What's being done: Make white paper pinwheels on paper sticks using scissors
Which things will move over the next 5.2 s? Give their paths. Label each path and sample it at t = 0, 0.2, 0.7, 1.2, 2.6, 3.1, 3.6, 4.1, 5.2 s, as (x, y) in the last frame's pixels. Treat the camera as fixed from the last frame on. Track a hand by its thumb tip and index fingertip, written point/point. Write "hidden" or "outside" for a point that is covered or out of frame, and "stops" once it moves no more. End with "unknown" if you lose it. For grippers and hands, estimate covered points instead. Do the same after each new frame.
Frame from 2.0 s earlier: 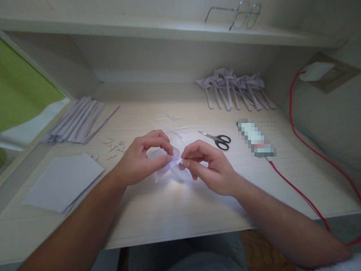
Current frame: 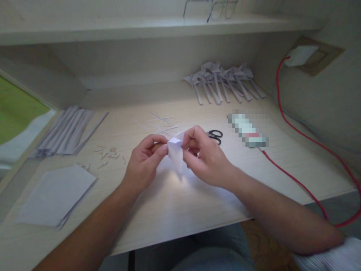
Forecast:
left hand: (171, 147)/(168, 143) (167, 146)/(170, 140) (166, 150)/(169, 146) (167, 154)/(168, 151) (170, 154)/(171, 151) (169, 154)/(171, 152) (171, 158)/(172, 155) (177, 163)/(177, 160) (177, 162)/(177, 161)
right hand: (182, 152)/(185, 147) (177, 149)/(186, 144) (177, 153)/(183, 144) (178, 154)/(181, 145) (181, 150)/(174, 138) (178, 150)/(178, 142) (179, 146)/(177, 147) (173, 156)/(172, 156) (172, 149)/(173, 156)

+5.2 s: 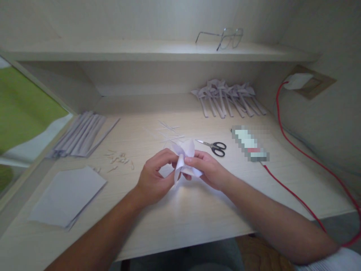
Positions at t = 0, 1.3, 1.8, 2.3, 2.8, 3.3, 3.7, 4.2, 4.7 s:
left hand: (186, 171)/(186, 170) (177, 164)/(178, 165) (177, 162)/(178, 163) (177, 161)/(177, 163) (178, 161)/(179, 163) (177, 160)/(179, 162) (175, 162)/(178, 164) stops

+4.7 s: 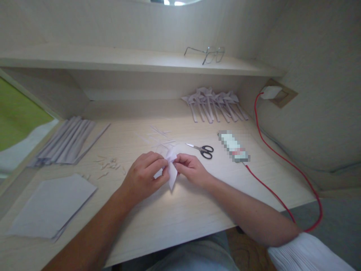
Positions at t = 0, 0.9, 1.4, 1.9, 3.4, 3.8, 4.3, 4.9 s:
white paper pinwheel head: (171, 164) (177, 165) (175, 165) (170, 162) (174, 165) (174, 166) (176, 162) (177, 159)
rolled white paper stick: (93, 143) (93, 143) (93, 143) (93, 143) (93, 143) (93, 143) (93, 141) (98, 126)
left hand: (166, 167)/(168, 169) (169, 172)/(171, 164) (168, 168)/(171, 165) (166, 166)/(168, 163) (168, 169)/(170, 169) (166, 169)/(169, 169) (112, 136)/(111, 134) (110, 125)/(109, 126)
right hand: (172, 166)/(174, 169) (179, 164)/(177, 165) (177, 162)/(178, 166) (175, 160)/(179, 160) (172, 170)/(173, 167) (172, 171)/(173, 169) (174, 166)/(175, 165) (175, 164)/(176, 163)

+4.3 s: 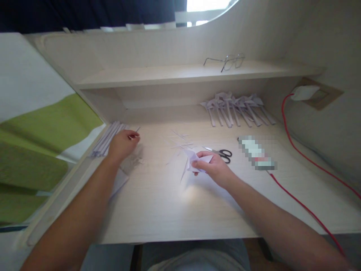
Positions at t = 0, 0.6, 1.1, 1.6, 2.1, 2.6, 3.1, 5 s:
white paper pinwheel head: (193, 161) (194, 158) (215, 151) (213, 150) (210, 149) (206, 147) (174, 128) hidden
rolled white paper stick: (129, 140) (134, 129) (181, 156) (186, 155) (186, 154) (184, 159) (172, 165) hidden
left hand: (142, 137)/(141, 136) (141, 128)/(140, 129) (183, 159)/(188, 161) (185, 163)/(193, 157) (186, 164)/(193, 156) (188, 163)/(196, 163) (176, 150)/(176, 149) (188, 164)/(188, 159)
right hand: (191, 165)/(192, 164) (192, 163)/(193, 162) (212, 154)/(209, 152) (210, 152)/(207, 150) (207, 153)/(205, 150) (209, 152)/(206, 140) (179, 177)/(182, 180) unknown

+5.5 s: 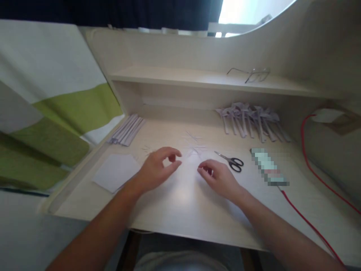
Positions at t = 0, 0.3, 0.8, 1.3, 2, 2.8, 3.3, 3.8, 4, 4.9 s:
square white paper sheet: (116, 172) (116, 172) (122, 168) (138, 148) (161, 121) (172, 127) (170, 127) (169, 126) (169, 126) (176, 134)
pile of thin white strips: (196, 145) (196, 145) (196, 145) (196, 145) (196, 145) (196, 145) (196, 145) (189, 141) (189, 143) (192, 144)
left hand: (177, 162)/(178, 157) (128, 177)/(124, 172) (125, 177)/(125, 177) unknown
right hand: (202, 168)/(200, 169) (187, 186)/(185, 188) (183, 179)/(184, 180) (183, 175)/(182, 175) (187, 171)/(193, 152) (207, 131)/(214, 125) (198, 132)/(200, 126) (190, 137)/(189, 137) (183, 136)/(187, 134) (191, 132)/(193, 128)

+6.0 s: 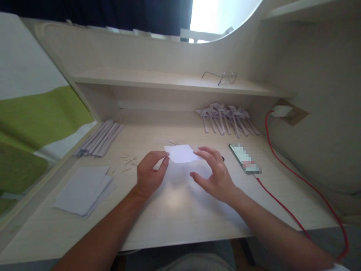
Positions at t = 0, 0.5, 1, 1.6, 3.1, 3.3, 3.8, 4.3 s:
square white paper sheet: (181, 154) (199, 190) (197, 194) stops
left hand: (167, 159)/(170, 156) (187, 195)/(187, 198) (190, 200)/(190, 204) (193, 204)/(191, 202) (186, 205)/(191, 207) (186, 204)/(192, 207) (186, 204)/(193, 207) (184, 201)/(189, 205)
right hand: (193, 172)/(193, 152) (206, 195)/(206, 198) (201, 193)/(202, 194) (204, 187)/(204, 189) stops

